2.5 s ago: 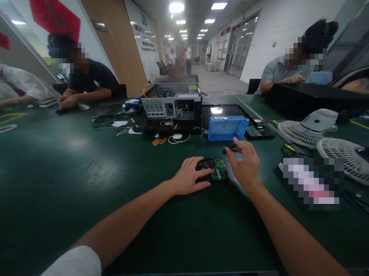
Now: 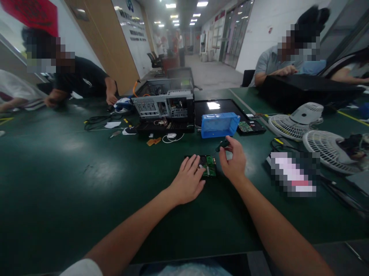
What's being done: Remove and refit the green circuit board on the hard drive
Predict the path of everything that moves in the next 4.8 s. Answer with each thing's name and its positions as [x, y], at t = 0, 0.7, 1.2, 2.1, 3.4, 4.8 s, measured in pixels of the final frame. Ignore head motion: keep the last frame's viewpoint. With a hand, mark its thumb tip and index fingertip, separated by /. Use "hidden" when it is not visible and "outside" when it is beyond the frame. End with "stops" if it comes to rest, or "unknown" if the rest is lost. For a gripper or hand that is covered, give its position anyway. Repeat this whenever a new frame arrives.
left hand: [205, 182]/[206, 169] [227, 197]/[218, 174] [221, 188]/[218, 173] [221, 192]/[218, 173] [220, 192]/[218, 173] [220, 195]/[219, 179]
right hand: [222, 149]/[228, 136] [218, 148]/[220, 137] [215, 145]/[221, 133] [219, 147]/[222, 134] stops

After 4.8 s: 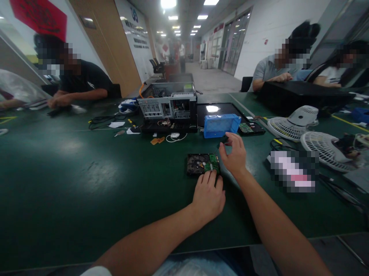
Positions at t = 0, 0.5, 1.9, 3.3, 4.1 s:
left hand: [224, 190]/[223, 175] [223, 189]/[222, 177] [224, 191]/[224, 183] [223, 192]/[222, 186] [223, 192]/[223, 186]

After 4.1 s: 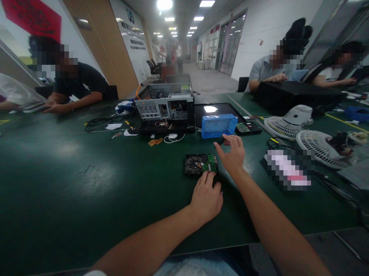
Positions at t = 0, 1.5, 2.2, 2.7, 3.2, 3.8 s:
black hard drive: [200, 164] [203, 165] [204, 162] [198, 153] [196, 153] [192, 161]
green circuit board: [210, 163] [211, 164] [211, 162] [204, 148] [201, 149] [198, 148]
screwdriver with dark green handle: [221, 143] [231, 155] [231, 162] [222, 162] [214, 164] [215, 166]
left hand: [221, 192]/[221, 187] [201, 181]/[197, 149] [201, 177]/[197, 147] [200, 164]/[185, 143] [199, 160]/[183, 144] [181, 149]/[203, 159]
right hand: [217, 144]/[223, 136] [220, 151]/[221, 152] [217, 156]/[217, 151] [213, 150]/[211, 147] [205, 151]/[206, 148] [205, 153]/[206, 150]

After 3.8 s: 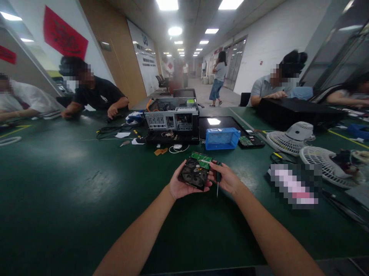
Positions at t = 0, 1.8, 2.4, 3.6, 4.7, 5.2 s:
black hard drive: [195, 172] [97, 161] [196, 178] [212, 185] stops
green circuit board: [202, 160] hidden [109, 169] [109, 169] [109, 169] [112, 167]
screwdriver with dark green handle: [219, 178] [227, 171] [227, 176] [241, 171] stops
left hand: [186, 160]/[207, 171] [111, 160]/[96, 158] [190, 163]/[197, 170] [191, 166]/[184, 161] [169, 159]/[164, 162] [125, 166]/[124, 168]
right hand: [209, 164]/[209, 162] [225, 156]/[226, 156] [214, 164]/[213, 164] [229, 164]/[231, 164] stops

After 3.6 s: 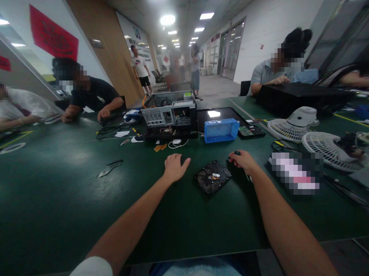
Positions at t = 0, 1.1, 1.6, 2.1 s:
left hand: [190, 159]/[183, 155] [169, 154]/[164, 158] [126, 164]/[126, 165] [118, 165]/[119, 159]

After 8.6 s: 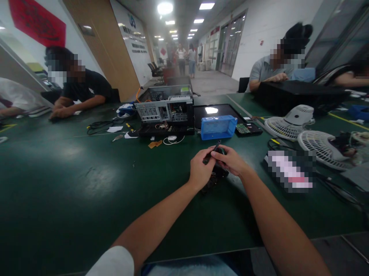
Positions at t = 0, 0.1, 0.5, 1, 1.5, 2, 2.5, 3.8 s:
black hard drive: [213, 179] [213, 179] [214, 173] [207, 167] [206, 164] [203, 164] stops
green circuit board: [211, 153] [217, 154] [230, 147] [224, 146] [215, 151] [215, 153] [217, 155] [208, 161]
screwdriver with dark green handle: [224, 156] [228, 156] [236, 157] [233, 160] [233, 162] [233, 161] [233, 164] [225, 163]
left hand: [217, 155]/[217, 147] [223, 157]/[224, 146] [225, 183]/[211, 157] [209, 177]/[209, 152] [209, 174]/[200, 149] [209, 173]/[200, 152] [210, 176]/[201, 154] [204, 174]/[198, 152]
right hand: [212, 152]/[211, 149] [215, 150]/[214, 148] [233, 139]/[227, 147] [226, 150]/[228, 151] [220, 151]/[222, 150] [220, 152]/[220, 149] [221, 153]/[220, 146] [214, 161]/[212, 148]

